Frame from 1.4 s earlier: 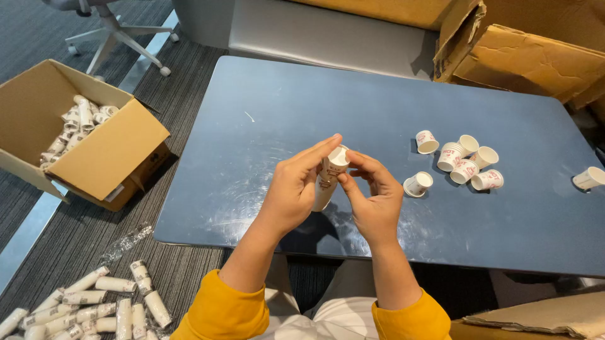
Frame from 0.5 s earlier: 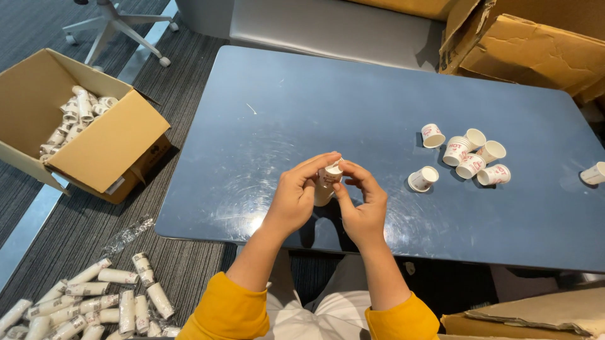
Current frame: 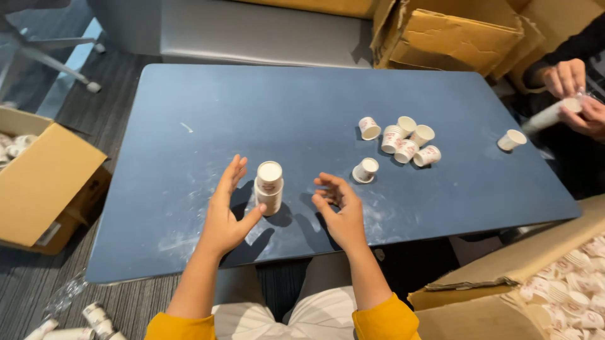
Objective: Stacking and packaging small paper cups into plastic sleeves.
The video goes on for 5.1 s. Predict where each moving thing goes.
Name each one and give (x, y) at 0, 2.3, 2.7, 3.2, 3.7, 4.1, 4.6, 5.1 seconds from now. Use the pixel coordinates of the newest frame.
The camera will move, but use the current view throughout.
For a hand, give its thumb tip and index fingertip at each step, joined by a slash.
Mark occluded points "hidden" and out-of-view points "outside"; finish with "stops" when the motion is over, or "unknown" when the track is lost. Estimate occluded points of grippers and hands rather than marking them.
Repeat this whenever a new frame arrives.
clear plastic sleeve: hidden hidden hidden hidden hidden (298, 99) (264, 123) (263, 133)
left hand: (260, 203)/(237, 156) (276, 212)/(262, 182) (279, 215)/(263, 179) (276, 213)/(264, 179) (272, 213)/(260, 177) (219, 130)/(216, 116) (227, 125)/(220, 111) (224, 123)/(212, 109)

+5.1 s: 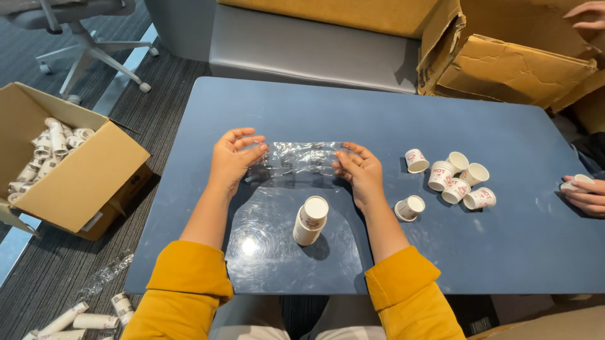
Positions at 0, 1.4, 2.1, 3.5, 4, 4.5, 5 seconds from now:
tall stack of paper cups: (310, 221) (310, 221) (310, 221) (310, 221) (310, 221) (310, 219) (353, 197)
clear plastic sleeve: (301, 161) (298, 138) (286, 155) (283, 165) (273, 160) (274, 165) (277, 170)
left hand: (263, 147)/(254, 131) (301, 165)/(296, 165) (285, 159)/(268, 149) (302, 176)/(311, 159) (289, 167)/(291, 153) (288, 174)/(286, 157) (292, 177)/(290, 161)
right hand: (342, 152)/(345, 145) (320, 164)/(314, 156) (319, 172)/(327, 152) (313, 174)/(317, 152) (323, 164)/(326, 146) (294, 253)/(300, 210) (338, 219)/(349, 193)

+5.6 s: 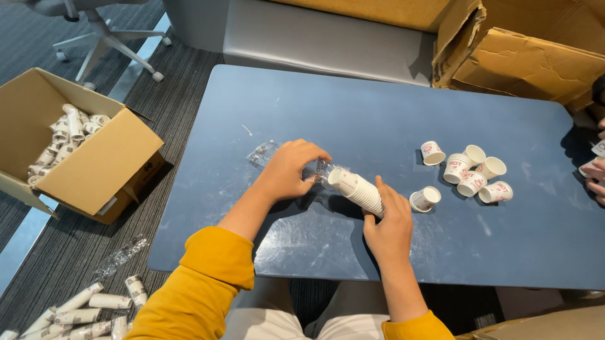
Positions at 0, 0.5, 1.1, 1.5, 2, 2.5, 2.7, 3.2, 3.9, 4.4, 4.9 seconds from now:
tall stack of paper cups: (359, 192) (355, 194) (349, 200) (347, 202) (346, 200) (352, 196) (351, 195) (347, 194) (341, 194) (353, 193) (341, 197)
clear plastic sleeve: (295, 165) (296, 170) (288, 173) (289, 170) (295, 162) (317, 149) (321, 147) (315, 156) (325, 152) (353, 166) (331, 182)
left hand: (317, 178)/(326, 161) (316, 185)/(333, 169) (324, 204)/(338, 182) (332, 210)/(337, 167) (336, 189)/(333, 184) (349, 193)/(343, 182) (312, 152)/(299, 145) (339, 168)/(338, 161) (346, 178)/(346, 163) (366, 213)/(371, 202) (346, 185)/(346, 171)
right hand: (368, 210)/(377, 178) (367, 214)/(372, 181) (365, 220)/(360, 187) (362, 223)/(359, 190) (357, 221)/(357, 189) (346, 213)/(362, 186) (349, 212)/(366, 188) (347, 212)/(368, 195) (348, 219)/(362, 194) (355, 212)/(374, 190) (357, 213)/(370, 211)

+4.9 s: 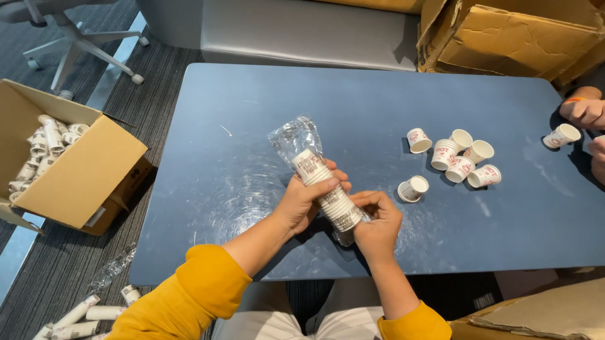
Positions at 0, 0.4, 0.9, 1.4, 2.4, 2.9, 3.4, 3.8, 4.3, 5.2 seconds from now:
tall stack of paper cups: (327, 191) (323, 180) (325, 177) (321, 172) (313, 167) (321, 171) (348, 179) (359, 175) (364, 203) (571, 272)
clear plastic sleeve: (317, 177) (322, 177) (325, 177) (321, 172) (312, 165) (319, 168) (349, 175) (360, 172) (367, 201) (571, 272)
left hand: (331, 179)/(331, 165) (350, 200)/(347, 187) (331, 177)/(341, 172) (333, 178)/(339, 177) (319, 164)/(327, 167) (332, 178)/(339, 175) (352, 209)/(354, 182) (349, 212)/(346, 160) (332, 224)/(349, 195) (500, 305)/(504, 281)
right hand: (345, 206)/(358, 203) (350, 201)/(366, 213) (349, 201)/(363, 209) (347, 201)/(361, 205) (337, 209)/(335, 196) (345, 207)/(362, 199) (339, 205)/(365, 181) (349, 204)/(365, 200) (381, 259)/(395, 212) (603, 310)/(556, 251)

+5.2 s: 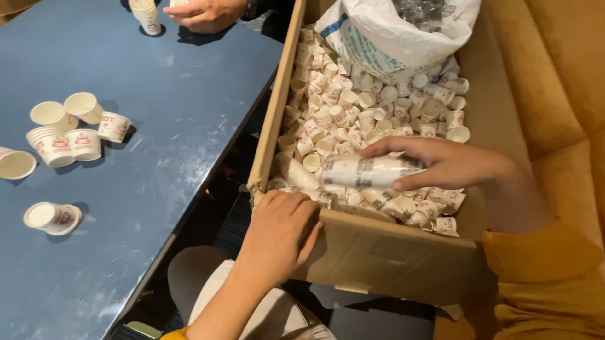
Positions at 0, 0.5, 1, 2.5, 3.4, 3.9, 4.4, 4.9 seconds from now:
tall stack of paper cups: (371, 173) (475, 256) (486, 280) hidden hidden hidden hidden hidden
clear plastic sleeve: (371, 173) (475, 256) (486, 280) hidden hidden hidden hidden hidden
small white paper cup: (53, 218) (53, 218) (53, 218) (250, 154) (200, 139) (184, 139) (191, 136) (117, 157)
left hand: (319, 224)/(316, 203) (417, 264)/(413, 244) (444, 285)/(452, 264) (272, 165)/(264, 131) (222, 141)/(220, 124) (191, 132)/(195, 121) (192, 129)/(202, 118) (140, 160)/(130, 143)
right hand: (391, 192)/(362, 160) (495, 288)/(473, 259) (485, 290)/(481, 272) (425, 239)/(418, 213) (224, 154)/(234, 135) (226, 157)/(235, 138) (224, 159)/(230, 135) (223, 152)/(232, 133)

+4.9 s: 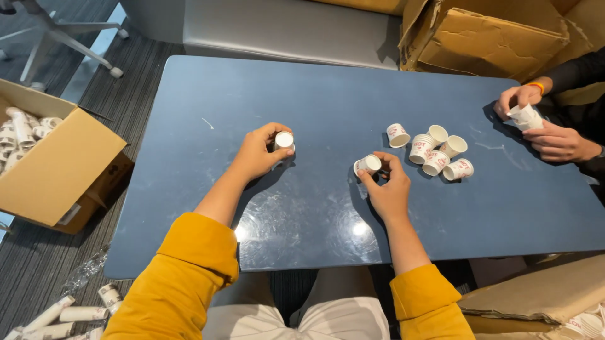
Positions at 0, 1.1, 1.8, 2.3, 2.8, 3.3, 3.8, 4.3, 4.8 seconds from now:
small white paper cup: (284, 143) (311, 149) (310, 165) (306, 171) (302, 179) stops
small white paper cup: (368, 167) (302, 181) (302, 181) (302, 181) hidden hidden hidden hidden hidden
small white paper cup: (397, 135) (397, 135) (397, 135) (397, 135) (397, 135) (399, 138) (380, 141) (324, 150) (322, 151)
left hand: (292, 150)/(289, 133) (309, 155)/(311, 133) (308, 174)/(312, 157) (304, 170)/(310, 159) (300, 179)/(305, 169) (274, 124)/(278, 122) (285, 127)/(287, 129) (319, 153)/(323, 142) (317, 148)/(319, 135)
right hand: (361, 170)/(376, 156) (332, 157)/(332, 138) (317, 176)/(322, 153) (313, 178)/(315, 157) (309, 186)/(310, 166) (386, 140)/(398, 126) (372, 144)/(381, 130) (322, 161)/(338, 151) (324, 162)/(336, 142)

